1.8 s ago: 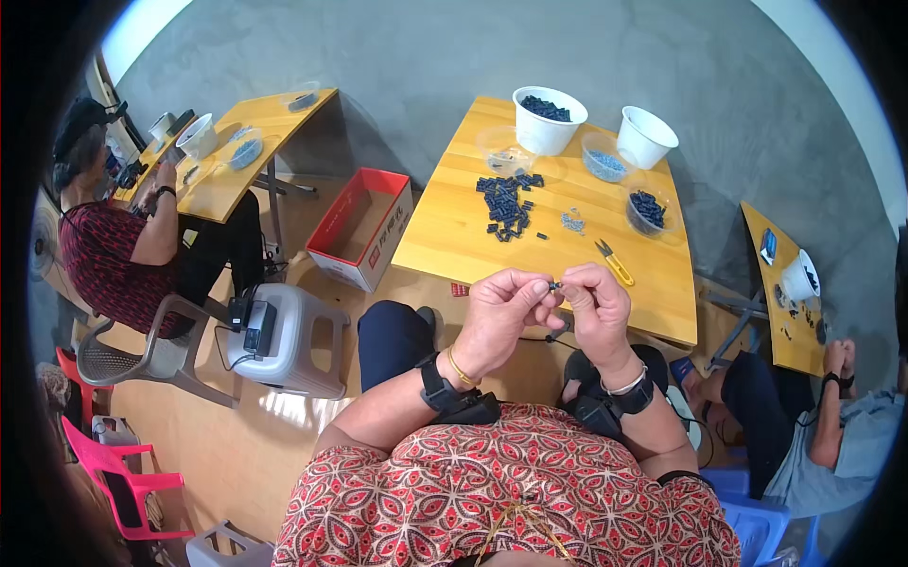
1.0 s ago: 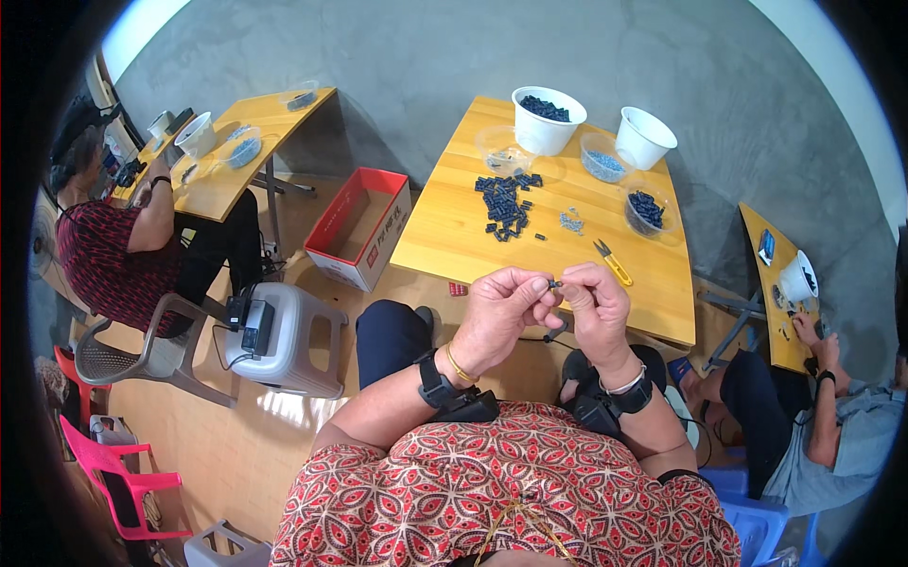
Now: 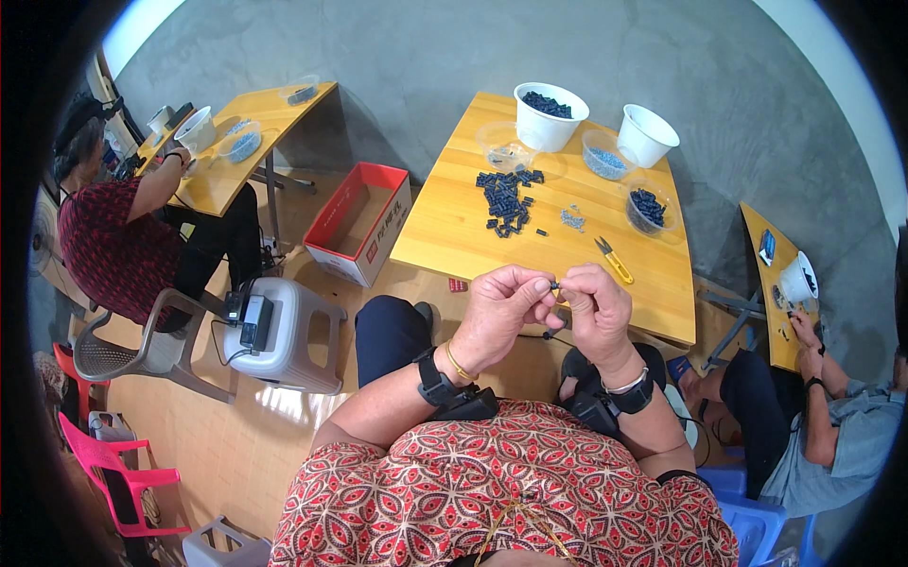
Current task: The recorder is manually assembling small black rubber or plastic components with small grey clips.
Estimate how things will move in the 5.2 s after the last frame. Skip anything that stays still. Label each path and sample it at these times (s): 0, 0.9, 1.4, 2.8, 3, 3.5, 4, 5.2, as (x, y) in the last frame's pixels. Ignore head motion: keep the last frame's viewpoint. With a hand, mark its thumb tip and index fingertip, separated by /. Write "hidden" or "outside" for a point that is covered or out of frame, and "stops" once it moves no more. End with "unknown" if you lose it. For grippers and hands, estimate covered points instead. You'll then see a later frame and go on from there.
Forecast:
small black plastic component: (553, 285) (547, 285) (547, 274) hidden hidden hidden (564, 257) hidden
left hand: (538, 284)/(550, 284) (531, 283)/(540, 288) (528, 271)/(547, 269) (541, 289)/(539, 291) (540, 288)/(539, 291) (539, 284)/(537, 287) (554, 258)/(553, 270) (533, 275)/(537, 275)
right hand: (564, 286)/(567, 287) (565, 288)/(564, 275) (559, 287)/(562, 282) (551, 257)/(549, 260) (548, 256)/(548, 261) (550, 251)/(548, 252) (571, 264)/(573, 255) (627, 228)/(627, 224)

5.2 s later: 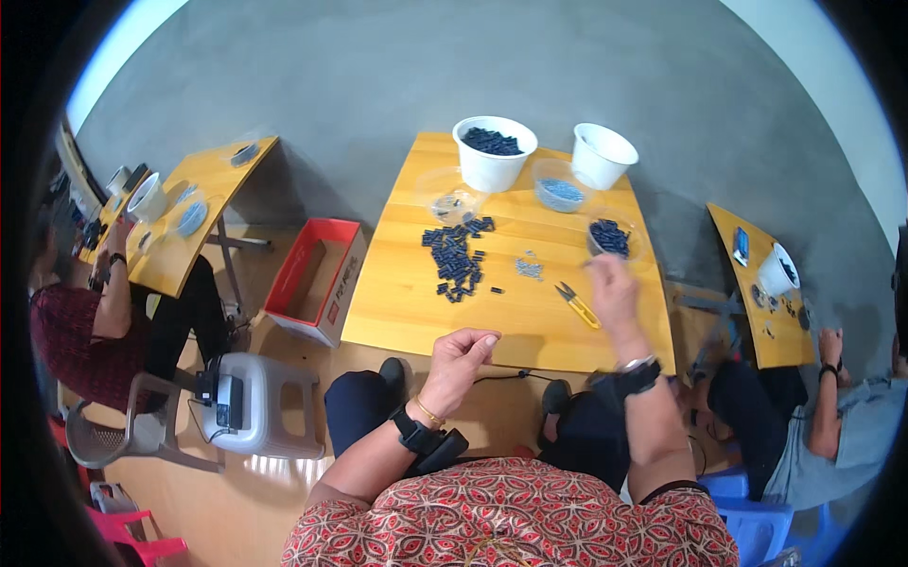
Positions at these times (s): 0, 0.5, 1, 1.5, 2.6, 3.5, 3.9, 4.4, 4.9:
small black plastic component: (497, 291) (497, 291) (497, 291) (490, 311) (488, 325) (475, 312) (478, 315) (492, 325) (506, 353)
small grey clip: hidden hidden hidden hidden hidden (541, 294) (539, 299) (551, 325) (527, 350)
left hand: (492, 342)/(498, 339) (485, 329)/(488, 326) (484, 337)/(487, 332) (477, 320)/(480, 313) (483, 332)/(490, 331) (466, 315)/(477, 317) (468, 319)/(477, 318) (478, 327)/(492, 323) (491, 354)/(507, 348)
right hand: (591, 272)/(591, 268) (516, 234)/(516, 233) (500, 260)/(501, 255) (503, 324)/(505, 314) (534, 270)/(532, 264) (553, 297)/(547, 291) (545, 301)/(541, 297) (550, 326)/(551, 325) (526, 352)/(528, 351)

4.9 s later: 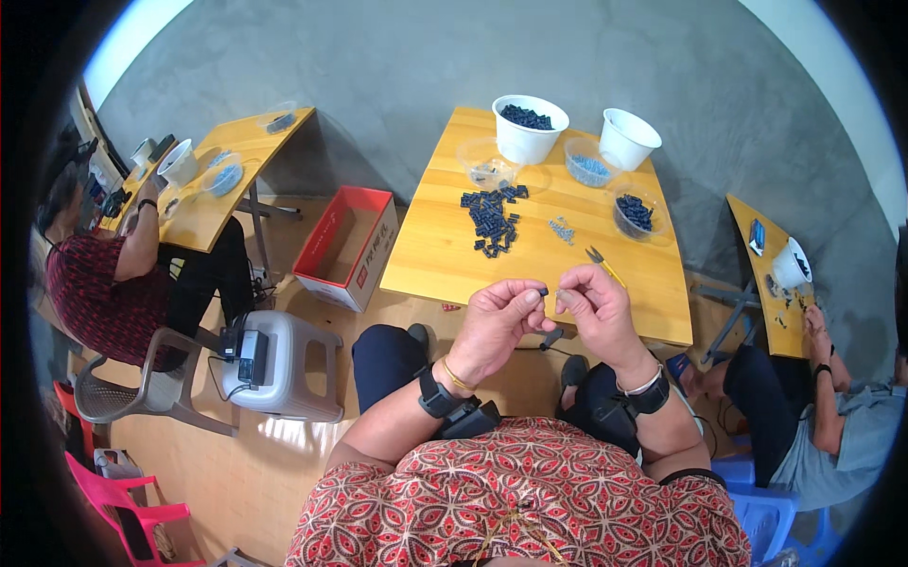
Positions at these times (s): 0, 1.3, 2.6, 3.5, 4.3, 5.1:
small black plastic component: (543, 291) (552, 306) (543, 298) (548, 297) (553, 309) (552, 306)
left hand: (528, 295)/(542, 290) (541, 311)/(550, 307) (535, 301)/(544, 291) (544, 306)/(551, 295) (546, 318)/(548, 316) (545, 314)/(549, 312)
right hand: (560, 295)/(562, 293) (561, 311)/(562, 310) (549, 308)/(546, 306) (565, 296)/(562, 296) (565, 310)/(562, 307) (565, 303)/(555, 302)

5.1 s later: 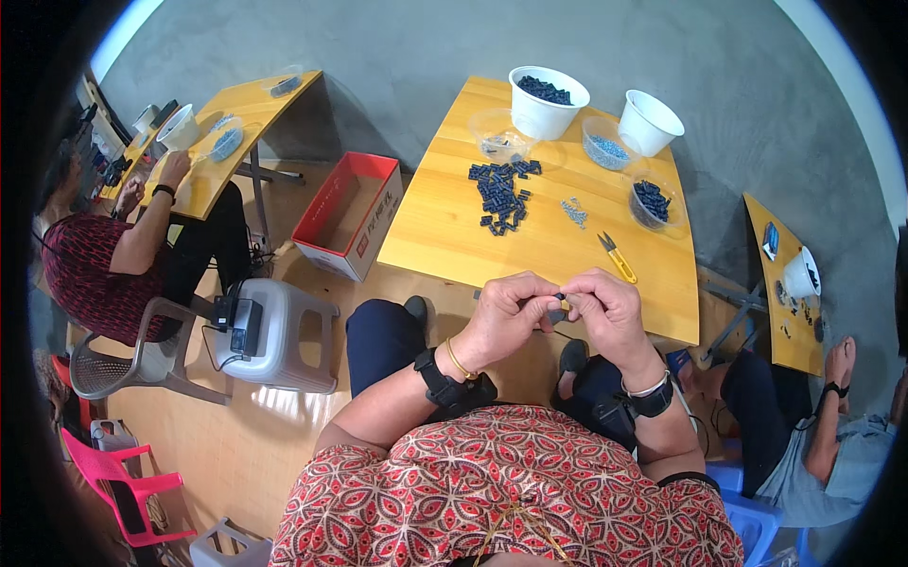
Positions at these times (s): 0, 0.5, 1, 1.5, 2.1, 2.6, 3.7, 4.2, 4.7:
small black plastic component: (560, 296) (562, 292) (553, 295) (531, 259) (507, 263) (508, 249) (566, 311) (570, 329) (565, 308)
small black plastic insert: hidden hidden hidden hidden (535, 179) (544, 215) (580, 311) (578, 331) hidden
left hand: (553, 305)/(557, 302) (552, 301)/(564, 295) (547, 299)/(556, 296) (523, 268)/(530, 263) (500, 270)/(509, 266) (498, 258)/(508, 253) (553, 318)/(571, 306) (554, 330)/(568, 326) (559, 326)/(570, 326)
right hand: (575, 294)/(564, 293) (574, 292)/(569, 289) (569, 298)/(562, 290) (540, 270)/(534, 245) (538, 183)/(539, 180) (546, 222)/(546, 219) (583, 315)/(585, 309) (583, 333)/(588, 334) (578, 328)/(577, 320)

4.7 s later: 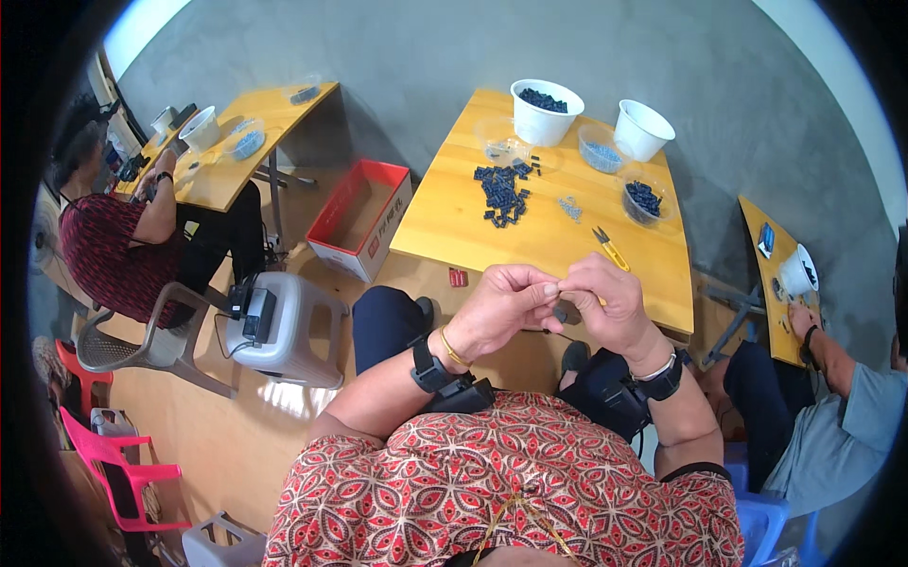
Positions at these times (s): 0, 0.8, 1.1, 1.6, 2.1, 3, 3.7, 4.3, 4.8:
small black plastic component: (556, 278) (552, 261) (552, 258) hidden hidden hidden (557, 255) (560, 265) hidden
left hand: (551, 292)/(562, 294) (546, 271)/(554, 267) (548, 265)/(546, 262) (541, 275)/(540, 272) (538, 276)/(537, 277) (535, 280)/(537, 281) (546, 255)/(551, 266) (548, 274)/(554, 271) (531, 275)/(535, 281)
right hand: (568, 294)/(566, 284) (560, 278)/(563, 275) (557, 267)/(559, 264) (552, 234)/(550, 231) (546, 240)/(540, 241) (539, 247)/(541, 252) (563, 261)/(564, 254) (577, 270)/(571, 263) (605, 244)/(605, 241)

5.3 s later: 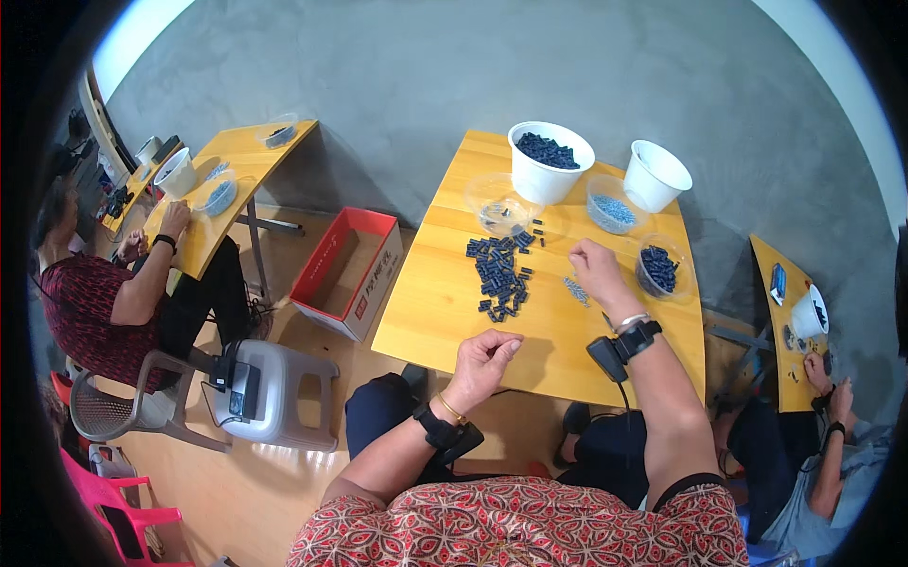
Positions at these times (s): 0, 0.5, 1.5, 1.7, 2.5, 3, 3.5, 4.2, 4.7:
small black plastic component: hidden hidden hidden (545, 286) (553, 299) (578, 340) (570, 330) (563, 321) (563, 321)
left hand: (514, 347)/(518, 345) (515, 360)/(521, 356) (520, 359)/(525, 353) (518, 359)/(524, 355) (519, 359)/(523, 354) (514, 353)/(519, 348) (478, 329)/(480, 322) (481, 325)/(482, 322) (499, 338)/(500, 336)
right hand: (572, 259)/(572, 258) (539, 242)/(532, 218) (540, 294)/(530, 265) (558, 286)/(552, 257) (553, 307)/(555, 305) (579, 344)/(577, 335) (579, 353)/(580, 347) (599, 314)/(600, 311) (589, 310)/(591, 307)

